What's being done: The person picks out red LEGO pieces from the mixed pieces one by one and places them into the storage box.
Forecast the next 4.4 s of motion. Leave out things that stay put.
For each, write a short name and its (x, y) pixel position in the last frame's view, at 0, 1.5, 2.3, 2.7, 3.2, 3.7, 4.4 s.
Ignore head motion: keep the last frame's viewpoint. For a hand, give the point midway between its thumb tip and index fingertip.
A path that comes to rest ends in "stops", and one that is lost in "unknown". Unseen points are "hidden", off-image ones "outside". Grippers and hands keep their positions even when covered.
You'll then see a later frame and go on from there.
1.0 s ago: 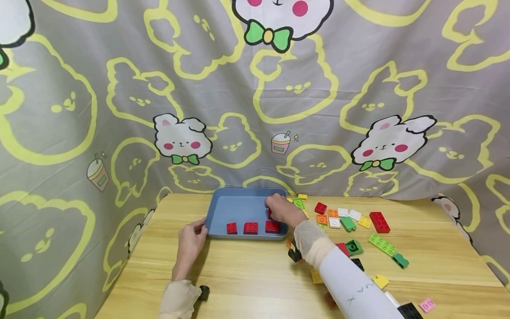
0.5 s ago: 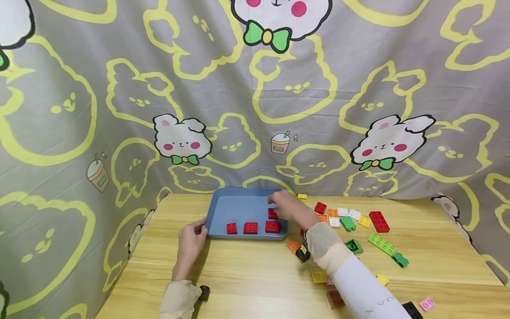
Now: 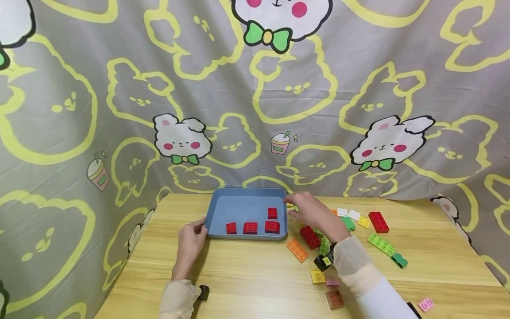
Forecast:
long red eight-stud brick: (310, 237) (308, 232) (305, 233) (304, 234) (301, 233) (291, 226) (266, 213)
right hand: (286, 210) (304, 232) (305, 236) (305, 236) (301, 234) (289, 227) (263, 215)

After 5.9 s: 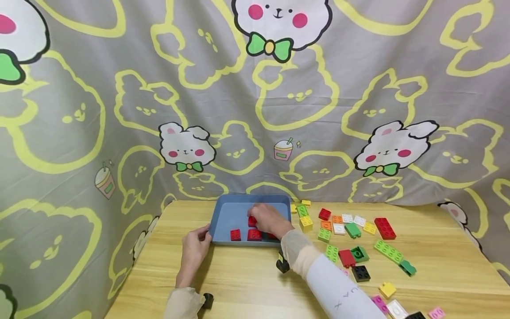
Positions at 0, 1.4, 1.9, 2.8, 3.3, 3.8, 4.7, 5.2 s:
notched red brick: (347, 258) hidden hidden (345, 256) (345, 256) (345, 253) (325, 237) (298, 227)
right hand: (253, 222) (298, 233) (323, 240) (340, 255) (341, 262) (342, 261) (320, 240) (293, 230)

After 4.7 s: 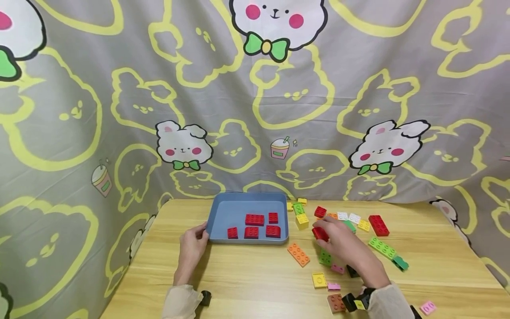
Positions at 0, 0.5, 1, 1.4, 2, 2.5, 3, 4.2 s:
notched red brick: (320, 234) (294, 224) (268, 219) (255, 214) (243, 213) (231, 213) (229, 218) (234, 220)
right hand: (316, 237) (290, 228) (265, 224) (252, 219) (240, 218) (230, 219) (230, 223) (261, 202)

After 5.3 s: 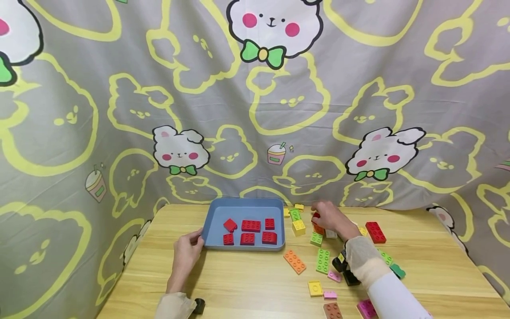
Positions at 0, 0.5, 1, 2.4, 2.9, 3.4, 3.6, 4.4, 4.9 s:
small square red brick: (316, 216) (315, 214) (315, 212) (275, 206) (268, 209) (268, 211) stops
right hand: (313, 217) (314, 221) (314, 217) (272, 209) (267, 212) (266, 214) (267, 210) (313, 211) (351, 217)

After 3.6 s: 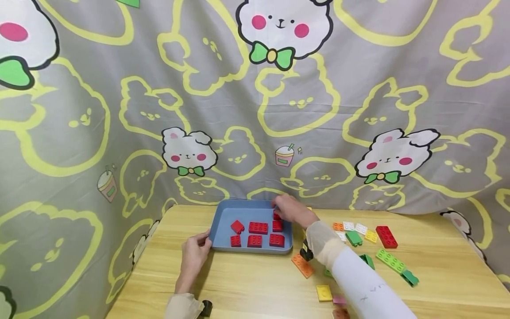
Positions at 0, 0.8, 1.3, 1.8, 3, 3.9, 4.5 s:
large rectangular red brick: (386, 237) (386, 237) (386, 235) (385, 233) (354, 220) (307, 213) (288, 210)
right hand: (275, 212) (321, 214) (361, 220) (382, 235) (351, 220) (304, 215) (285, 213)

